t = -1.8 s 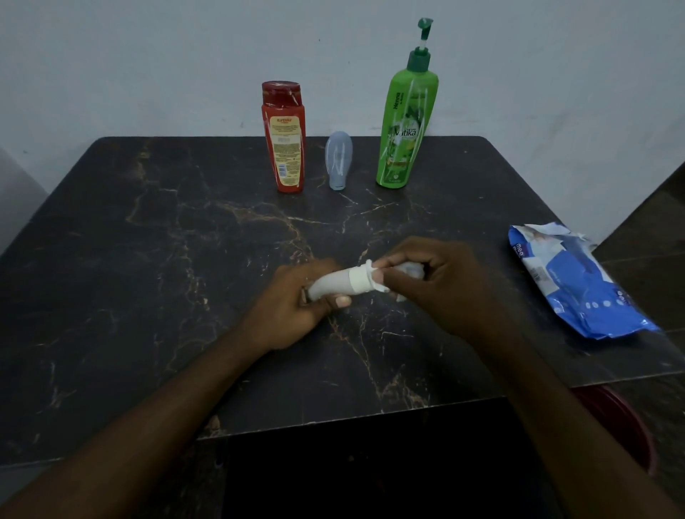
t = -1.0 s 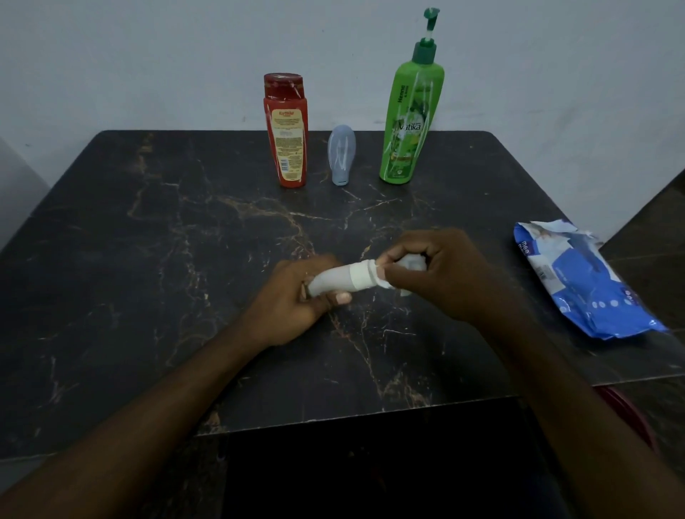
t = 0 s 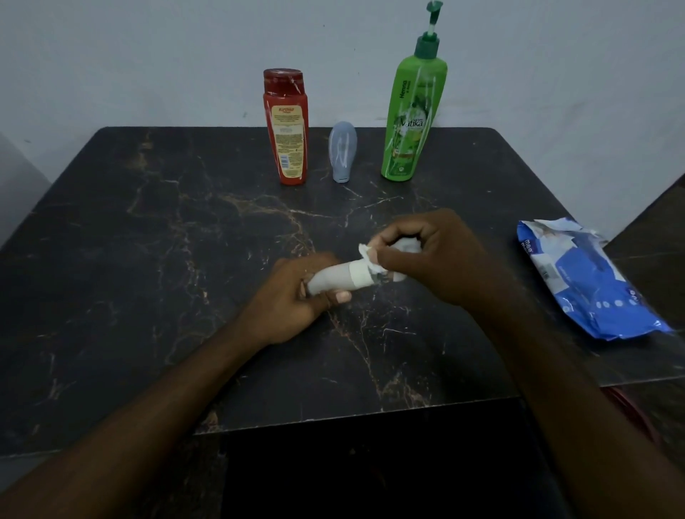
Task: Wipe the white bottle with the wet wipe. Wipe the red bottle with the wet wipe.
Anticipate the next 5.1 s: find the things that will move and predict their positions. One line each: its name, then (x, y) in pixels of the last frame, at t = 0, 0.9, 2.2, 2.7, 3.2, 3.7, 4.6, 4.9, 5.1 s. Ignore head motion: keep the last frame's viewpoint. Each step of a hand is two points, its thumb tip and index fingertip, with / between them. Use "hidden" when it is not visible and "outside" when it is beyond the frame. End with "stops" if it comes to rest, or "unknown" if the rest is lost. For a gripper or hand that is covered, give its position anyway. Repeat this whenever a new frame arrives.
small white bottle: (337, 277) (336, 270) (219, 144) (231, 155) stops
white wet wipe: (380, 257) (382, 264) (318, 196) (323, 193) (324, 195) (324, 193) (395, 243) (423, 286) (427, 287)
red bottle with yellow label: (287, 128) (287, 128) (287, 128) (287, 128) (287, 128) (288, 126) (309, 221) (349, 269) (359, 279)
left hand: (350, 292)/(347, 283) (353, 283)/(344, 273) (210, 137)/(213, 114) (222, 148)/(228, 127) (231, 154)/(232, 116) (292, 92)/(288, 55) (262, 190)/(259, 195) (298, 255)/(291, 241) (320, 282)/(316, 260)
right hand: (375, 254)/(371, 251) (382, 257)/(379, 258) (314, 190)/(310, 194) (316, 186)/(314, 190) (320, 189)/(317, 191) (321, 187)/(318, 189) (397, 237)/(396, 211) (427, 275)/(421, 268) (437, 281)/(432, 272)

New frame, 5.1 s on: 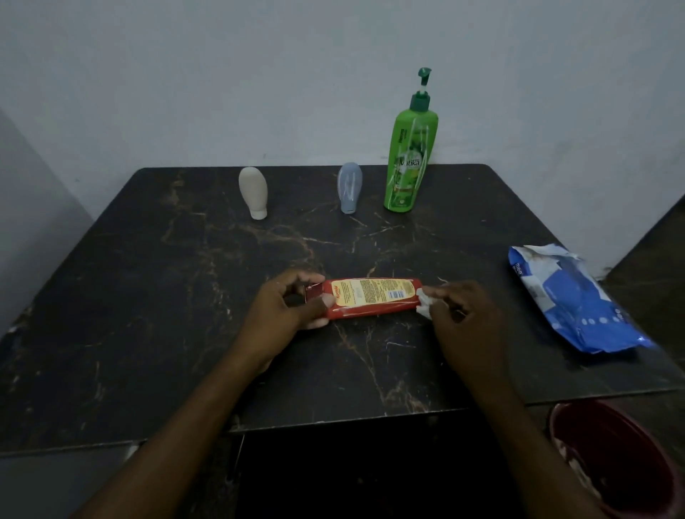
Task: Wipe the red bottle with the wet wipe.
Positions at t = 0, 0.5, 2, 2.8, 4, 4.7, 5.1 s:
white wet wipe: (425, 305) (428, 306) (365, 329) (420, 304) (370, 308) (340, 322) (347, 296)
left hand: (330, 299)/(326, 280) (340, 331)/(330, 276) (342, 336)/(331, 288) (343, 337)/(333, 286) (341, 340)/(333, 291) (332, 338)/(335, 289) (339, 340)/(334, 280)
right hand: (434, 299)/(429, 291) (431, 295)/(435, 285) (367, 313)/(366, 305) (426, 291)/(428, 290) (363, 301)/(363, 297) (340, 309)/(336, 307) (344, 284)/(343, 285)

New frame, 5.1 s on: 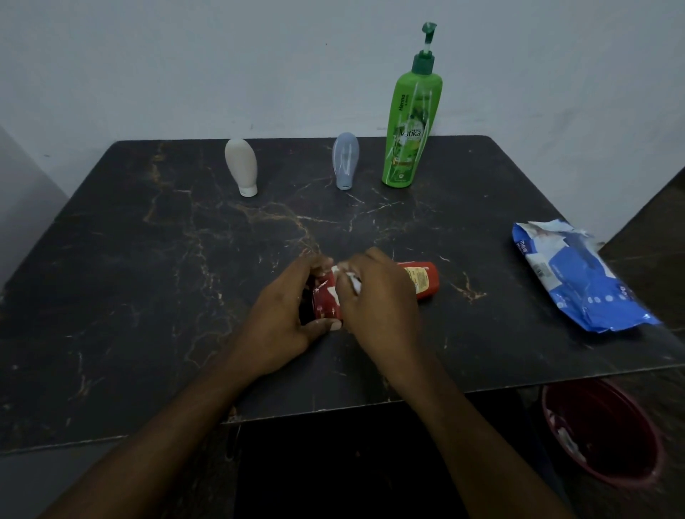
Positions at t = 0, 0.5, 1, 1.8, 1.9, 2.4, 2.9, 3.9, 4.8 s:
white wet wipe: (347, 279) (432, 280) (413, 282) (347, 298) (331, 301) (425, 284) (381, 278) (344, 288) (339, 303)
left hand: (340, 325)/(333, 262) (340, 324)/(335, 267) (340, 323)/(337, 267) (335, 317)/(339, 269) (336, 315)/(339, 271) (333, 315)/(337, 268) (337, 312)/(339, 270) (329, 313)/(333, 280) (335, 311)/(336, 278)
right hand: (343, 266)/(342, 267) (440, 269)/(442, 267) (422, 269)/(419, 267) (356, 283)/(352, 271) (338, 294)/(332, 282) (436, 274)/(436, 265) (389, 262)/(387, 256) (344, 276)/(337, 273) (340, 294)/(335, 288)

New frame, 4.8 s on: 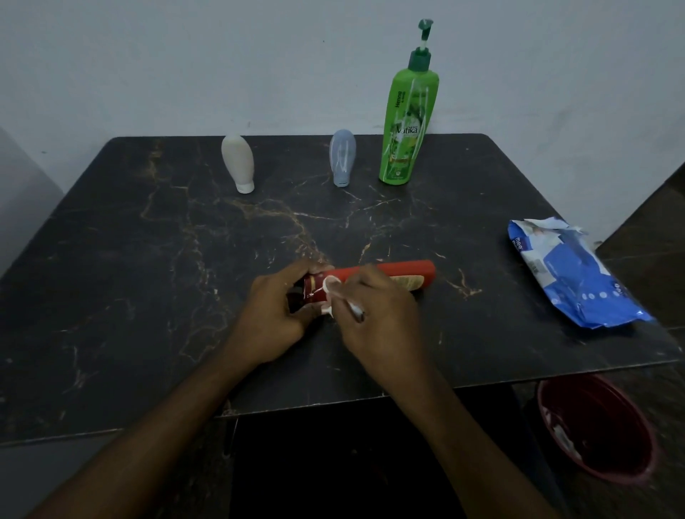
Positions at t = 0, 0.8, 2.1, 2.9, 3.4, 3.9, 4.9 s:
white wet wipe: (334, 297) (424, 286) (438, 297) (346, 311) (379, 296) (423, 278) (422, 286)
left hand: (331, 306)/(331, 273) (329, 307)/(330, 276) (338, 305)/(331, 258) (339, 312)/(329, 256) (341, 314)/(329, 257) stops
right hand: (334, 289)/(330, 283) (430, 268)/(430, 262) (433, 275)/(433, 271) (348, 302)/(340, 297) (383, 282)/(380, 274) (426, 263)/(429, 266) (427, 274)/(426, 269)

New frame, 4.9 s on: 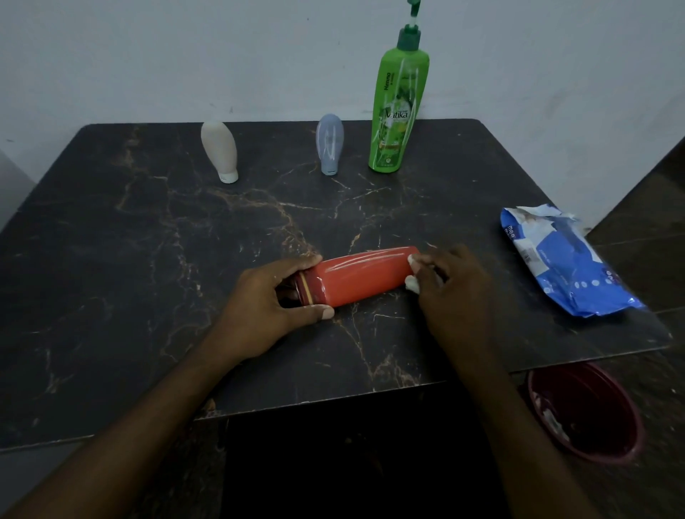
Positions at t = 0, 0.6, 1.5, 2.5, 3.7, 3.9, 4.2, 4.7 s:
white wet wipe: (413, 277) (345, 287) (403, 276) (363, 285) (337, 276) (336, 275) (420, 261) (370, 278)
left hand: (331, 311)/(319, 251) (331, 312)/(319, 253) (333, 314)/(323, 253) (330, 319)/(322, 258) (329, 323)/(322, 265) (330, 321)/(319, 266) stops
right hand: (418, 265)/(417, 260) (355, 294)/(344, 268) (406, 270)/(402, 255) (364, 274)/(362, 270) (344, 273)/(338, 263) (340, 265)/(335, 262) (431, 248)/(425, 254) (377, 268)/(372, 264)

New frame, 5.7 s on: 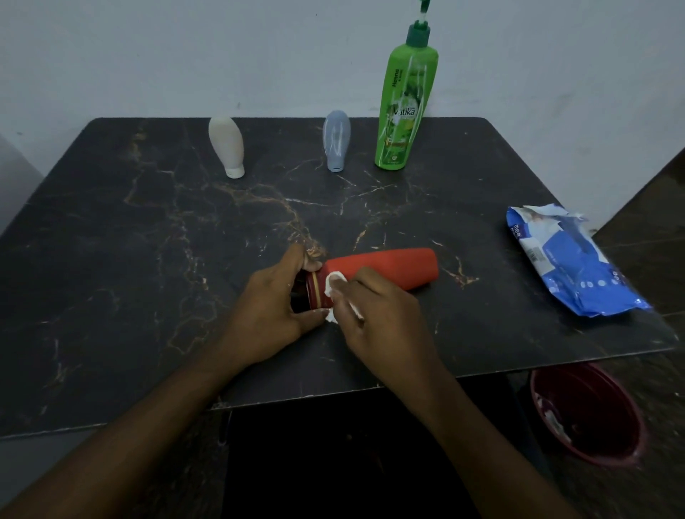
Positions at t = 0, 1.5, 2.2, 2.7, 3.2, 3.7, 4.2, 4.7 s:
white wet wipe: (335, 296) (425, 268) (394, 278) (331, 286) (437, 269) (371, 303) (396, 301) (395, 289)
red bottle with yellow label: (371, 273) (364, 271) (362, 279) (380, 277) (372, 274) (322, 259) (335, 267) (340, 273)
left hand: (331, 314)/(316, 272) (326, 291)/(324, 249) (328, 299)/(325, 264) (326, 299)/(329, 269) (332, 298)/(328, 257) (329, 235)/(307, 218) (367, 281)/(347, 234) (367, 289)/(353, 235)
right hand: (338, 287)/(335, 285) (432, 258)/(426, 248) (403, 284)/(393, 265) (343, 295)/(327, 269) (438, 260)/(435, 253) (372, 300)/(368, 287) (403, 286)/(396, 282) (401, 283)/(397, 271)

